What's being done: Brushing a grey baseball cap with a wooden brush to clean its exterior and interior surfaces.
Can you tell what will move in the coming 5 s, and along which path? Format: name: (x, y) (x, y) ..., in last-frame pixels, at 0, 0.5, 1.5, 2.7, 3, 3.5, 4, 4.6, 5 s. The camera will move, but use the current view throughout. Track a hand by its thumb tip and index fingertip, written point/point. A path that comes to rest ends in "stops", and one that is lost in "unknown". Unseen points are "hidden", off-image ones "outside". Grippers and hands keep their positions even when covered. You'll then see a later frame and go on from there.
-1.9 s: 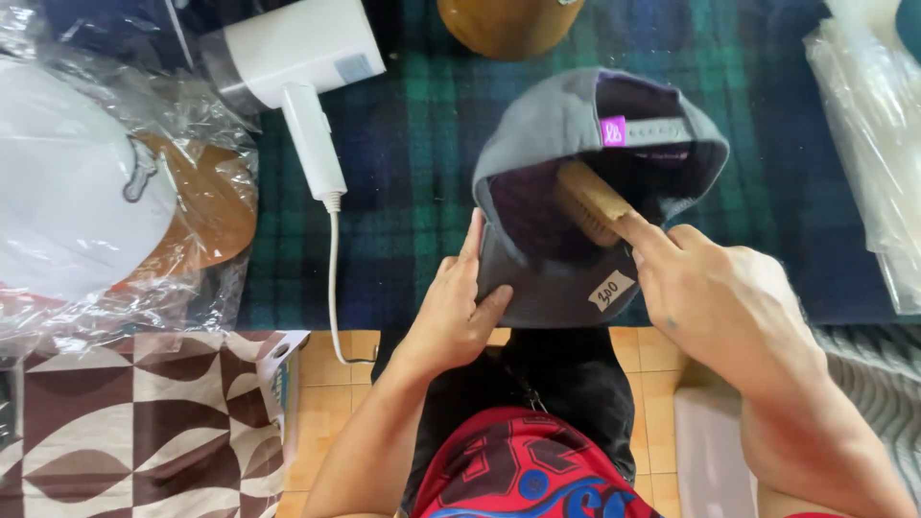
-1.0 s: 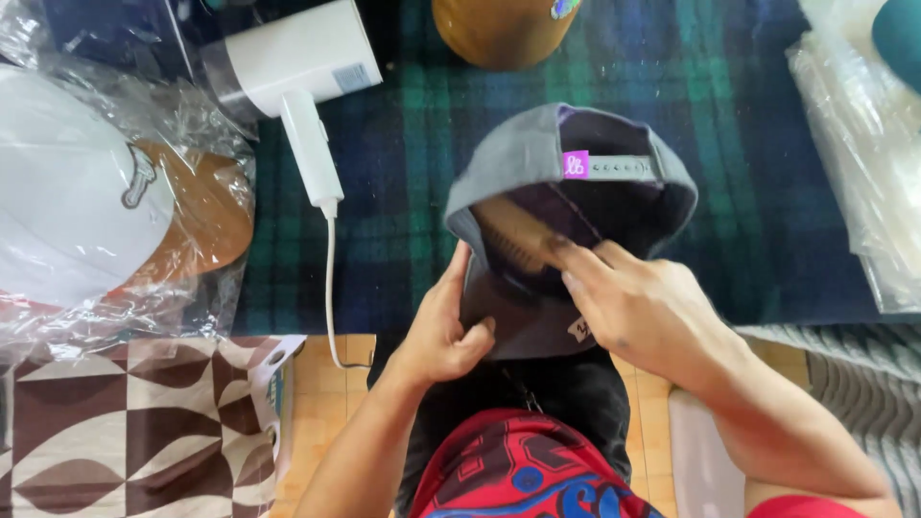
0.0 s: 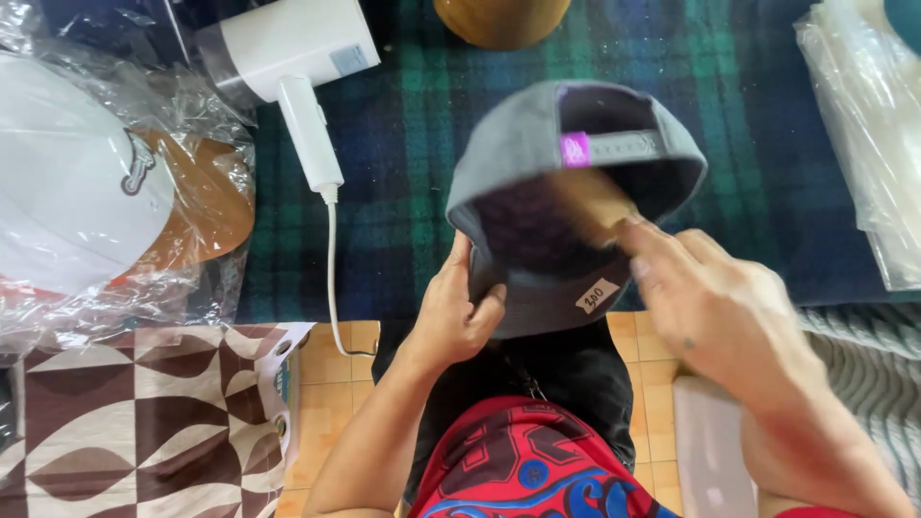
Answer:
left hand: (497, 289)/(462, 218) (495, 288)/(462, 212) (498, 286)/(459, 216) (481, 276)/(372, 195) (448, 266)/(385, 223) (477, 246)/(482, 269) (445, 265)/(444, 269) (443, 255)/(442, 254) (441, 254)/(445, 258)
right hand: (640, 271)/(616, 232) (603, 299)/(583, 262) (618, 284)/(599, 245) (635, 239)/(635, 212) (632, 243)/(630, 211) (596, 253)/(599, 224) (574, 285)/(563, 249) (619, 282)/(612, 241) (621, 278)/(619, 233)

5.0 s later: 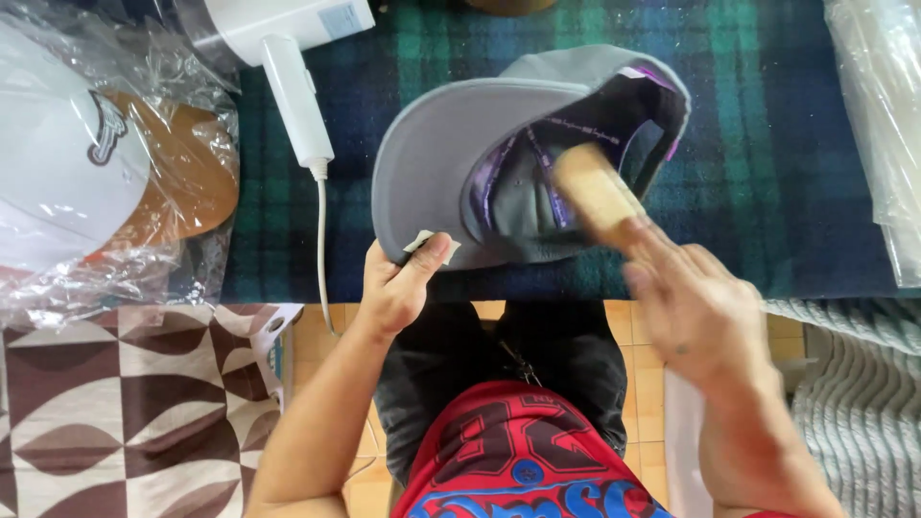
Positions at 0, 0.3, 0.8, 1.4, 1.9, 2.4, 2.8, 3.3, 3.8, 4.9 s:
left hand: (444, 241)/(448, 245) (443, 249)/(445, 248) (446, 250)/(446, 244) (448, 255)/(448, 262) (449, 265)/(441, 265) (443, 258)/(432, 276) (446, 264)/(439, 275) (453, 258)/(434, 280) (522, 96)/(529, 43) (543, 63)/(561, 11)
right hand: (632, 272)/(633, 225) (633, 228)/(637, 184) (592, 262)/(581, 214) (652, 264)/(649, 214) (610, 267)/(604, 235) (598, 298)/(584, 256) (569, 281)/(559, 249) (649, 255)/(650, 209) (628, 232)/(630, 188) (587, 297)/(561, 262)

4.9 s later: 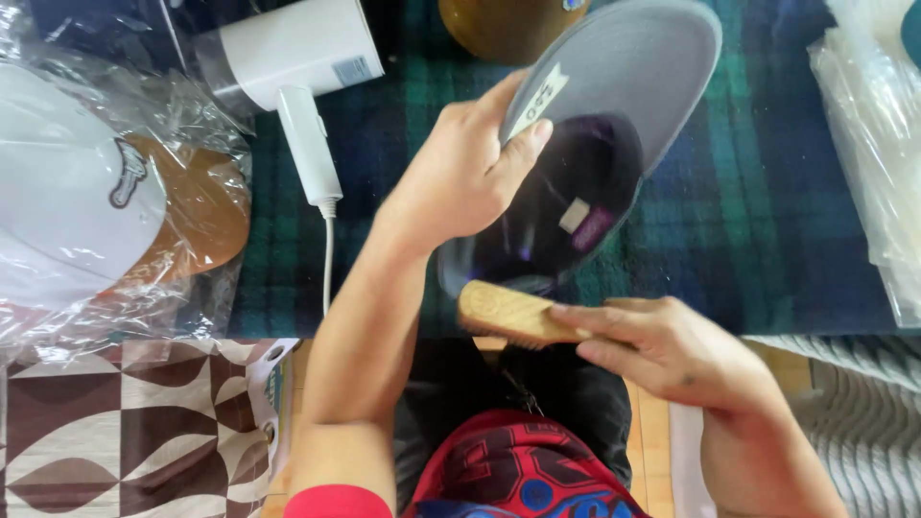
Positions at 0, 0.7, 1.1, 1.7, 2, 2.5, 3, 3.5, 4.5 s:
left hand: (539, 119)/(555, 71) (591, 99)/(621, 35) (588, 106)/(621, 35) (593, 118)/(621, 55) (605, 135)/(640, 67) (608, 146)/(650, 72) (605, 135)/(641, 65) (601, 125)/(626, 57) (611, 149)/(652, 65)
right hand: (585, 334)/(559, 298) (615, 266)/(593, 228) (639, 250)/(629, 205) (593, 315)/(565, 278) (657, 314)/(633, 271) (639, 298)/(620, 257) (618, 255)/(606, 205) (612, 323)/(588, 280) (651, 336)/(637, 284)

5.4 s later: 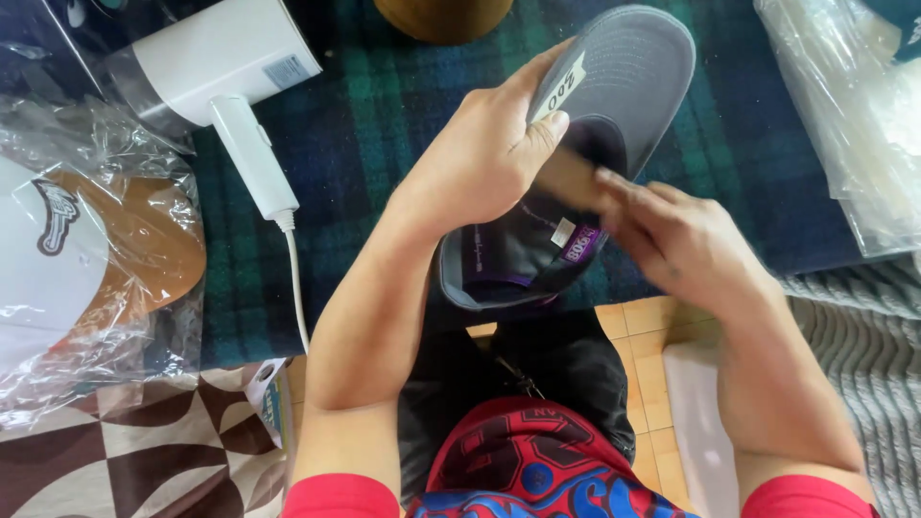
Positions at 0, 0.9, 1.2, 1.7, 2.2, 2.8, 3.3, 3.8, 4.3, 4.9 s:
left hand: (563, 113)/(581, 36) (561, 120)/(582, 31) (558, 118)/(582, 28) (566, 116)/(585, 31) (558, 117)/(585, 37) (558, 117)/(580, 40) (447, 61)/(405, 16) (429, 273)/(405, 244) (420, 275)/(409, 252) (418, 295)/(410, 262)
right hand: (610, 236)/(601, 199) (621, 316)/(592, 267) (620, 316)/(593, 268) (596, 277)/(568, 232) (636, 275)/(625, 233) (594, 267)/(580, 218) (693, 287)/(701, 223) (612, 250)/(619, 196) (580, 258)/(573, 229) (611, 242)/(604, 203)

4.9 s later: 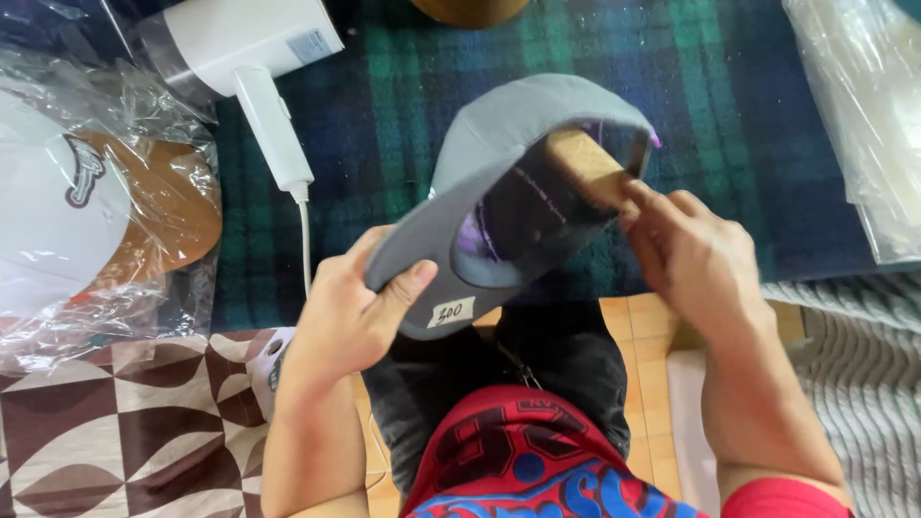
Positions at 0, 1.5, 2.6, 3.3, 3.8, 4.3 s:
left hand: (429, 274)/(424, 242) (439, 283)/(436, 255) (477, 247)/(449, 242) (477, 265)/(455, 257) (480, 263)/(454, 266) (482, 269)/(460, 267)
right hand: (623, 238)/(619, 200) (570, 248)/(579, 234) (567, 255)/(540, 225) (575, 250)/(557, 222) (595, 241)/(575, 215) (568, 243)/(552, 226)

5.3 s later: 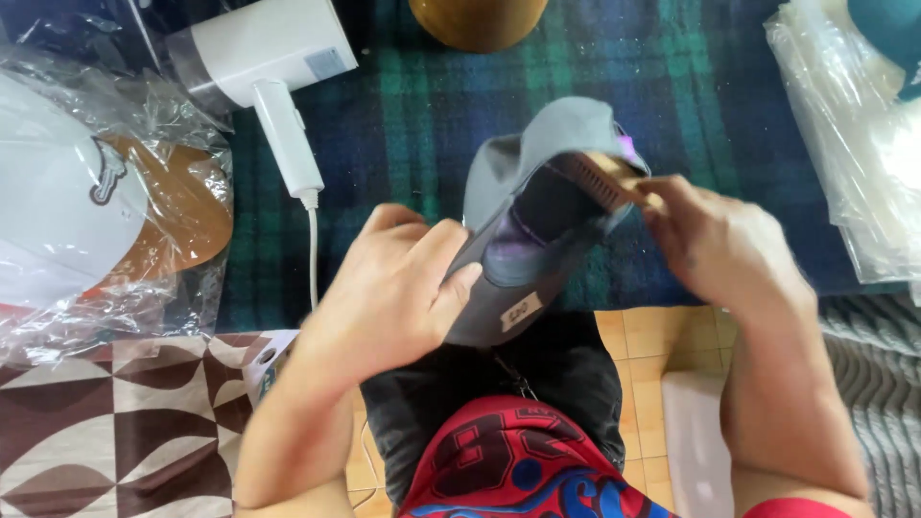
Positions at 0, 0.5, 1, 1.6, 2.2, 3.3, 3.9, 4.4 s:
left hand: (477, 267)/(449, 266) (453, 194)/(426, 126) (465, 283)/(461, 265) (434, 271)/(427, 265) (402, 273)/(404, 294) (435, 276)/(427, 243) (492, 40)/(486, 16) (518, 95)/(518, 53)
right hand: (646, 218)/(644, 197) (636, 229)/(635, 204) (610, 246)/(610, 220) (543, 279)/(552, 271) (592, 261)/(585, 228) (553, 273)/(540, 237) (579, 214)/(578, 175) (580, 241)/(574, 204)

